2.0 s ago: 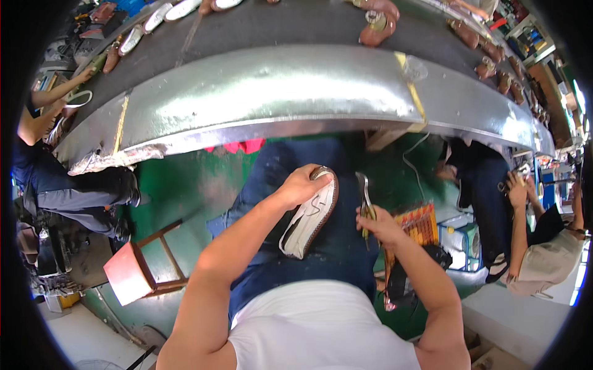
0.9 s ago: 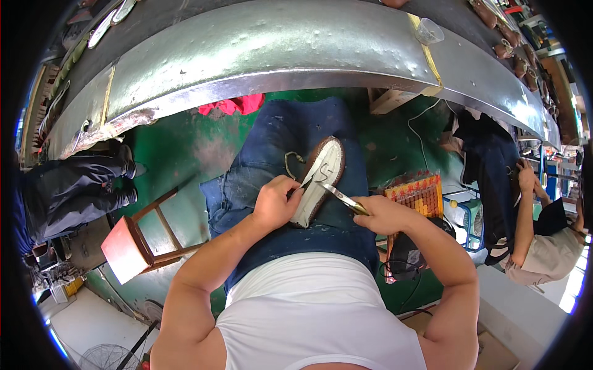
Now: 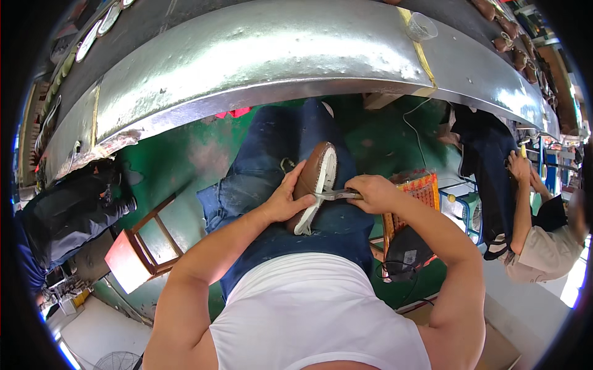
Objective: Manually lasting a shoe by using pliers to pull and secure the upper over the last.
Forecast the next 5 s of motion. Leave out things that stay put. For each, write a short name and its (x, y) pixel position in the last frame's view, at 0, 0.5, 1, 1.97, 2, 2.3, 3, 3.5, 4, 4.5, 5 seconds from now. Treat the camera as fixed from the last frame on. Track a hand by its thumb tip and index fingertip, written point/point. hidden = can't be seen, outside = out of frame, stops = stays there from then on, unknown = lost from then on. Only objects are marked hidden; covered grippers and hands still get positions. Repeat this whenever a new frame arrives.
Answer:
metal lasting pliers: (339, 194) (338, 180) (338, 157) (328, 213) (328, 213) (327, 211) (323, 206) (344, 211) (379, 152) (461, 57) (451, 61)
brown shoe with white insole: (312, 188) (314, 185) (318, 182) (313, 185) (313, 185) (314, 182) (314, 180) (319, 181) (319, 183) (251, 71) outside
left hand: (313, 201)/(304, 162) (309, 190)/(301, 159) (315, 193)/(317, 166) (303, 211)/(292, 178) (305, 210)/(293, 178) (303, 207)/(292, 177) (303, 201)/(293, 173) (312, 201)/(296, 169) (306, 200)/(303, 169) (198, 100)/(241, 88) (290, 16)/(264, 7)
right hand: (353, 201)/(349, 189) (343, 194)/(353, 194) (344, 173)/(347, 185) (334, 231)/(346, 232) (334, 230)/(346, 229) (334, 227)/(346, 225) (331, 218)/(343, 210) (349, 227)/(361, 231) (386, 176)/(385, 174) (458, 66)/(466, 69) (452, 66)/(464, 67)

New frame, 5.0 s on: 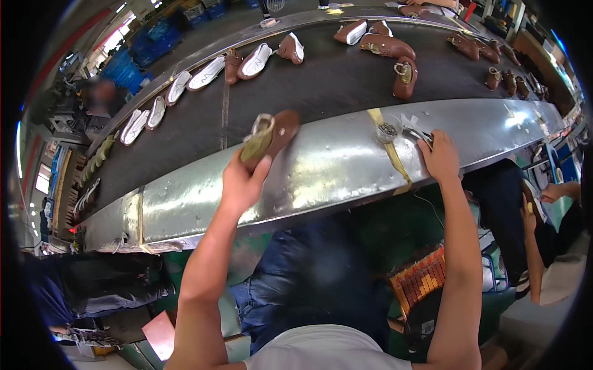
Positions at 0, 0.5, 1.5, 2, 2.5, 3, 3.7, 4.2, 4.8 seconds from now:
metal lasting pliers: (419, 137) (416, 136) (418, 145) (410, 139) (401, 159) (340, 235) (317, 252) (313, 249) (301, 253)
brown shoe with white insole: (269, 139) (332, 81) (342, 84) stops
brown shoe with white insole: (255, 61) (255, 61) (256, 64) (229, 122) (211, 176) (217, 189) (309, 294) (310, 289) (293, 291)
brown shoe with white insole: (232, 67) (232, 67) (234, 67) (207, 117) (178, 174) (180, 192) stops
left hand: (267, 160)/(249, 150) (314, 108)/(309, 92) (248, 71)/(235, 75) (204, 133)/(196, 146) (211, 197)/(197, 175) (222, 200)/(197, 178) (295, 281)/(300, 271) (295, 264)/(301, 266) (302, 283)/(291, 252)
right hand: (421, 142)/(433, 135) (420, 146)/(432, 136) (422, 155)/(433, 145) (414, 147)/(427, 139) (399, 179)/(408, 166) (341, 242)/(334, 247) (316, 277)/(320, 266) (313, 275)/(320, 262) (291, 266)/(303, 266)

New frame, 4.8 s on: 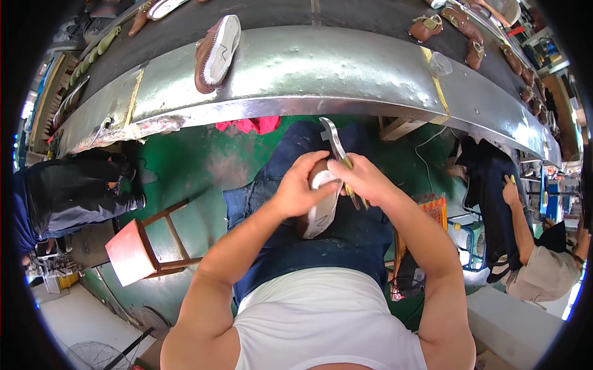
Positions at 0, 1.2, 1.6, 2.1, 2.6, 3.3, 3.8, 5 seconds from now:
metal lasting pliers: (339, 155) (327, 181) (337, 186) (357, 156) (374, 174) (366, 198) (341, 212) (352, 189)
brown shoe with white insole: (320, 199) (313, 200) (316, 200) (323, 200) (326, 199) (335, 200) stops
left hand: (335, 189)/(328, 153) (307, 170)/(309, 155) (316, 164)/(317, 155) (334, 162)/(335, 160) (329, 184)/(321, 180) (328, 228)/(320, 190) (313, 190)/(318, 188) (331, 212)/(339, 188)
right hand: (329, 166)/(333, 173) (334, 201)/(337, 196) (348, 209)/(352, 204) (344, 170)/(344, 171) (357, 189)/(363, 190) (371, 221)/(373, 210) (361, 225)/(359, 216) (359, 200)/(368, 201)

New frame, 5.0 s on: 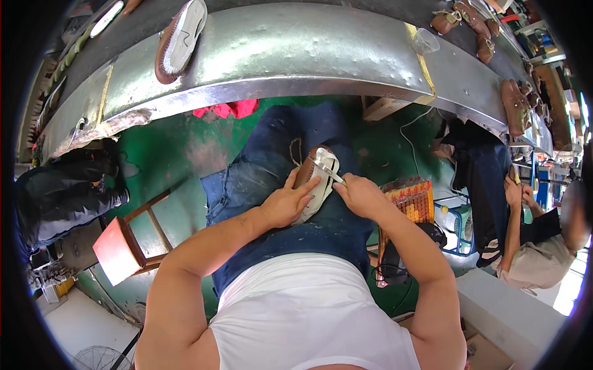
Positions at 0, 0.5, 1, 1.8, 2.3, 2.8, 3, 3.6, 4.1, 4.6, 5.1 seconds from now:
metal lasting pliers: (330, 173) (332, 186) (363, 180) (322, 196) (329, 192) (343, 186) (330, 172) (357, 128) (366, 45) (360, 43) (366, 47)
brown shoe with white insole: (314, 183) (313, 183) (307, 175) (311, 189) (310, 182) (311, 182) (316, 182) (306, 181) outside stops
brown shoe with white insole: (181, 41) (181, 41) (181, 41) (181, 41) (181, 41) (181, 41) (181, 41) (181, 41) (181, 41) (168, 50) (248, 154)
left hand: (308, 197)/(316, 173) (306, 210)/(296, 166) (325, 148)/(313, 130) (293, 183)/(299, 171) (303, 184)/(295, 163) (308, 186)/(314, 163) (309, 186)/(292, 157) (294, 195)/(290, 167) outside (189, 9)/outside (232, 122)/(241, 102)
right hand: (337, 185)/(347, 185) (338, 201)/(344, 206) (359, 196)/(357, 196) (340, 215)/(346, 205) (331, 210)/(331, 214) (344, 197)/(338, 206) (332, 182)/(335, 185) (366, 157)/(372, 142) (379, 60)/(388, 47) (372, 56)/(382, 43) (372, 64)/(388, 46)

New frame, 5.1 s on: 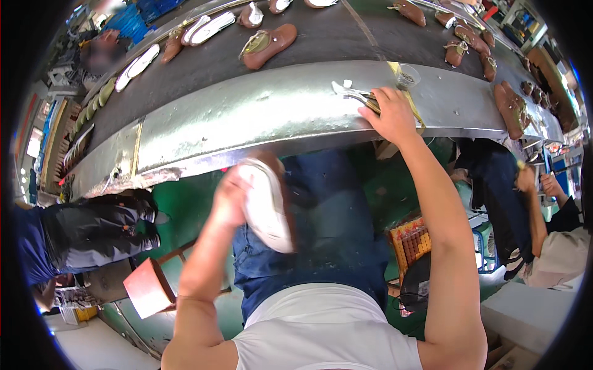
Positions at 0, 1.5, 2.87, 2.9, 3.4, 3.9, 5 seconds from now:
metal lasting pliers: (357, 95) (332, 233) (343, 210) (344, 212) (348, 236) (334, 231) (337, 207)
brown shoe with white insole: (266, 203) (305, 227) (319, 226) (319, 227) (330, 224) (325, 223) (325, 222)
left hand: (250, 178)/(257, 160) (300, 206)/(296, 187) (306, 222)/(308, 222) (306, 221)/(308, 223) (327, 245)/(313, 217) (300, 213)/(316, 213) (318, 237)/(306, 215)
right hand: (365, 111)/(376, 90) (344, 250)/(339, 238) (327, 233)/(335, 224) (328, 239)/(334, 229) (358, 249)/(358, 237) (346, 245)/(350, 240) (343, 221)/(353, 223)

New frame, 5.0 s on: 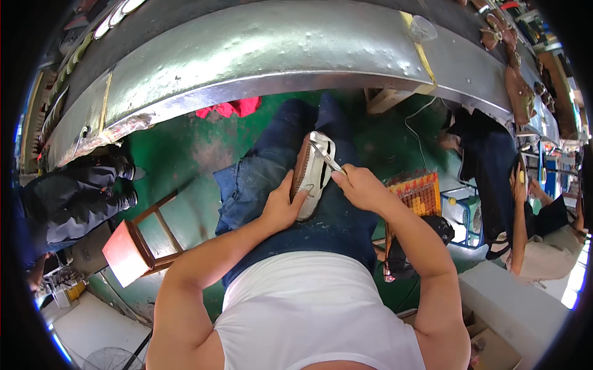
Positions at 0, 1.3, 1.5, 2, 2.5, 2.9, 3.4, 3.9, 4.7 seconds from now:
metal lasting pliers: (328, 159) (336, 189) (337, 189) (339, 194) (345, 193) (346, 191) (335, 180) (346, 177) (326, 159)
brown shoe with white insole: (312, 175) (312, 178) (311, 181) (321, 183) (320, 184) (321, 180) (319, 176) stops
left hand: (304, 192)/(292, 166) (302, 178)/(297, 169) (298, 181)/(296, 182) (312, 196)/(304, 199) (313, 190)/(307, 163) (319, 198)/(311, 155) (315, 183)/(301, 153) (315, 182)/(320, 157) (315, 181)/(298, 154)
right hand: (334, 176)/(344, 178) (340, 209)/(347, 207) (346, 207)/(352, 202) (354, 216)/(363, 214) (359, 199)/(366, 191) (362, 208)/(356, 195) (338, 201)/(345, 205) (353, 192)/(348, 195) (335, 170)/(346, 173)

